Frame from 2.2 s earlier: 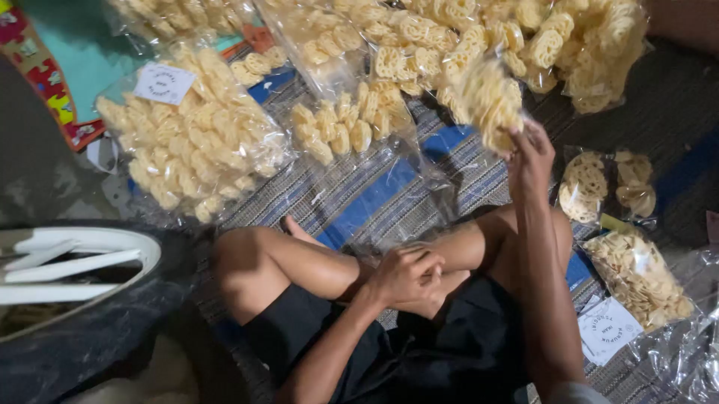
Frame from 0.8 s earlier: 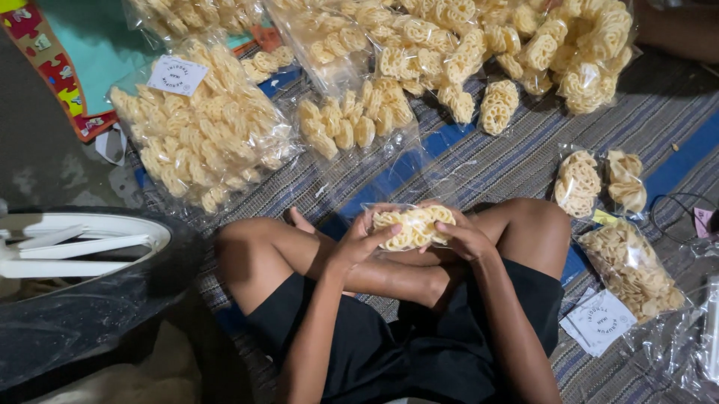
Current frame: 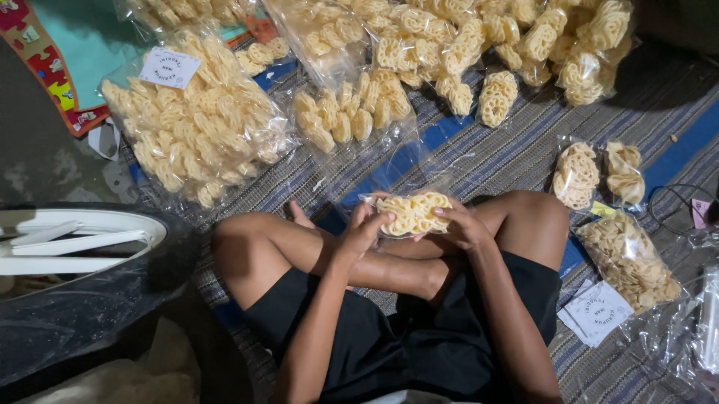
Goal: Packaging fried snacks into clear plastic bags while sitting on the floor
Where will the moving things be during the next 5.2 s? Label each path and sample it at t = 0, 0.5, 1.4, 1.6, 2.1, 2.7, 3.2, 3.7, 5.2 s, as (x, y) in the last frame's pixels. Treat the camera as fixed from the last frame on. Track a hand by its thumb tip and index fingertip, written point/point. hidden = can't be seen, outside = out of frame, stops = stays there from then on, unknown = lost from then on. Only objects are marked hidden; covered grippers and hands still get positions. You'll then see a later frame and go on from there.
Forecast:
left hand: (396, 217)/(394, 198) (407, 228)/(390, 191) (406, 230)/(382, 203) (407, 233)/(386, 205) (407, 233)/(386, 205) (402, 228)/(382, 202) (402, 233)/(382, 205) (402, 228)/(383, 203) (398, 225)/(378, 200)
right hand: (429, 210)/(419, 195) (420, 214)/(418, 188) (421, 229)/(416, 203) (421, 235)/(415, 207) (427, 231)/(417, 207) (412, 235)/(409, 201) (413, 230)/(409, 202) (409, 223)/(405, 201) (419, 221)/(409, 198)

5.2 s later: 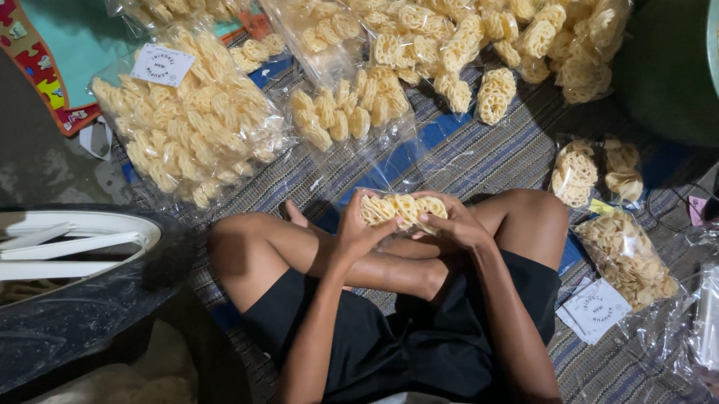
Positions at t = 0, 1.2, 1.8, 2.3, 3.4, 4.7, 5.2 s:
small clear packet of yellow crackers: (403, 210) (403, 210) (403, 209) (405, 211) (404, 212) (443, 199) (434, 201)
left hand: (398, 222)/(377, 197) (395, 226)/(376, 201) (396, 221)/(374, 201) (395, 219)/(378, 201) (374, 205)/(369, 186) (375, 204)/(367, 206) (380, 187)/(371, 199)
right hand: (419, 218)/(408, 195) (417, 224)/(408, 195) (417, 222)/(410, 195) (416, 223)/(410, 198) (444, 225)/(423, 192) (457, 194)/(456, 201) (443, 204)/(442, 190)

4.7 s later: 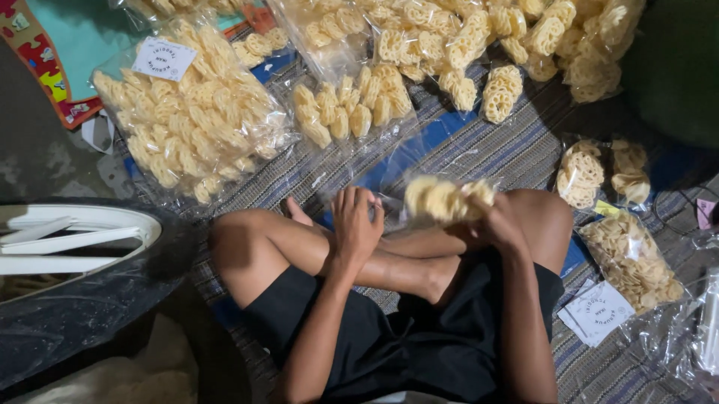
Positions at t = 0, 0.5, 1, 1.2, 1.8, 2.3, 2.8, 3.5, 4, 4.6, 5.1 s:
small clear packet of yellow crackers: (447, 200) (437, 201) (439, 171) (408, 189) (361, 180) (350, 159) (354, 159) (318, 151) (310, 128) (314, 141) (328, 140)
large clear plastic bag partly filled with cracker packets: (365, 135) (363, 137) (365, 144) (364, 143) (376, 146) (379, 143) (390, 145) (373, 151) (368, 140) (377, 147) (391, 151)
left hand: (378, 204)/(371, 206) (384, 187)/(375, 199) (399, 208)/(386, 212) (401, 210)/(396, 215) (328, 143)/(308, 139) (321, 142)/(323, 140) (370, 181)/(331, 151) (359, 229)/(355, 227) (372, 232)/(370, 229) (351, 203)/(339, 206) (331, 148)/(307, 137)
right hand: (462, 195)/(461, 202) (447, 204)/(447, 190) (444, 174)/(450, 167) (416, 199)/(420, 197) (367, 202)/(369, 176) (355, 186)/(359, 172) (361, 180)/(366, 160) (319, 165)/(327, 153) (312, 148)/(321, 127) (336, 143)/(343, 149) (337, 162)/(350, 158)

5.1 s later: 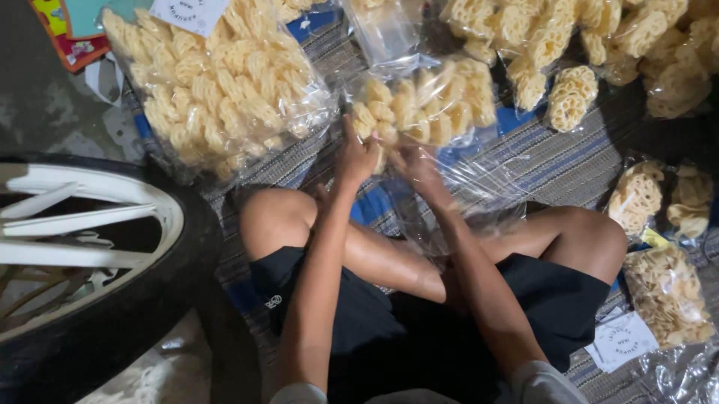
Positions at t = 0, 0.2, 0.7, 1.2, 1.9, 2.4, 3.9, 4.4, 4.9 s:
small clear packet of yellow crackers: (373, 126) (374, 131) (381, 132) (381, 129) (375, 121) (364, 119) (358, 111) stops
large clear plastic bag partly filled with cracker packets: (443, 148) (442, 153) (435, 162) (435, 161) (435, 152) (427, 142) (424, 139) stops
left hand: (374, 135)/(346, 116) (371, 139)/(348, 117) (381, 137)/(354, 120) (384, 132)/(361, 121) (372, 137)/(368, 146) (369, 139)/(354, 135) (383, 138)/(345, 128) (360, 193)/(335, 185) (347, 186)/(318, 179)
right hand: (379, 151)/(391, 146) (384, 160)/(399, 149) (400, 172)/(409, 180) (374, 164)/(386, 172) (372, 167)/(375, 158) (411, 152)/(431, 144) (564, 173)/(556, 173) (503, 191)/(508, 188) (509, 195)/(512, 191)

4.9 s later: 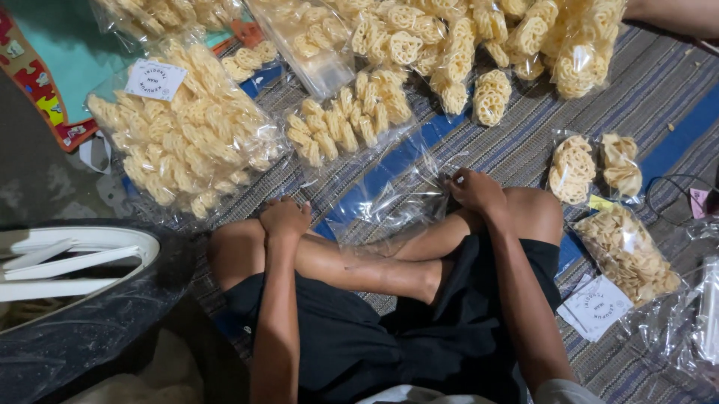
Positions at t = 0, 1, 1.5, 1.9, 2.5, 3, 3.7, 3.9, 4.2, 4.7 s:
small clear packet of yellow crackers: (458, 50) (458, 50) (458, 50) (458, 50) (458, 50) (458, 50) (461, 54) (478, 68) (427, 159) (399, 195)
left hand: (308, 204)/(283, 204) (319, 211)/(301, 211) (315, 200)/(308, 214) (311, 201)/(302, 213) (311, 206)/(303, 215) (312, 204)/(302, 218) (320, 194)/(306, 214) (321, 185)/(304, 186) (343, 178)/(325, 165) (374, 198)/(360, 179)
right hand: (446, 184)/(452, 181) (442, 181)/(449, 180) (443, 183)/(450, 181) (444, 181)/(451, 179) (445, 183)/(452, 180) (452, 174)/(456, 159) (452, 78)/(464, 58) (463, 80)/(492, 70) (428, 164)/(441, 148) (403, 201)/(409, 193)

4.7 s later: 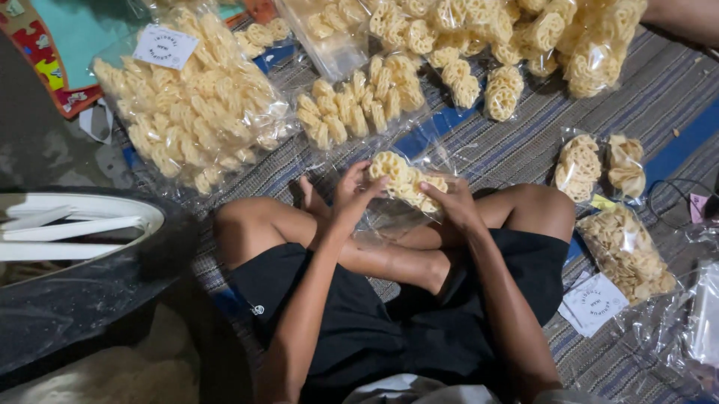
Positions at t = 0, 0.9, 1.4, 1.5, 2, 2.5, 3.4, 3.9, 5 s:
small clear packet of yellow crackers: (407, 182) (451, 202) (427, 186) (412, 199) (389, 171) (375, 138) (362, 111) (357, 119) (357, 119)
large clear plastic bag partly filled with cracker packets: (376, 137) (376, 137) (376, 137) (376, 137) (374, 134) (376, 131) (364, 111) (360, 124) (369, 130)
left hand: (384, 181)/(371, 162) (373, 208)/(386, 181) (408, 212)/(381, 156) (396, 216)/(379, 155) (397, 191)/(393, 185) (396, 188)/(396, 188) (380, 161)/(377, 164) (331, 138)/(302, 119) (335, 134)/(301, 116)
right hand: (413, 186)/(419, 179) (506, 215)/(484, 203) (435, 203)/(438, 178) (423, 217)/(422, 190) (394, 199)/(405, 195) (359, 160)/(368, 137) (342, 138)/(357, 113) (345, 166)/(352, 118) (483, 129)/(507, 105)

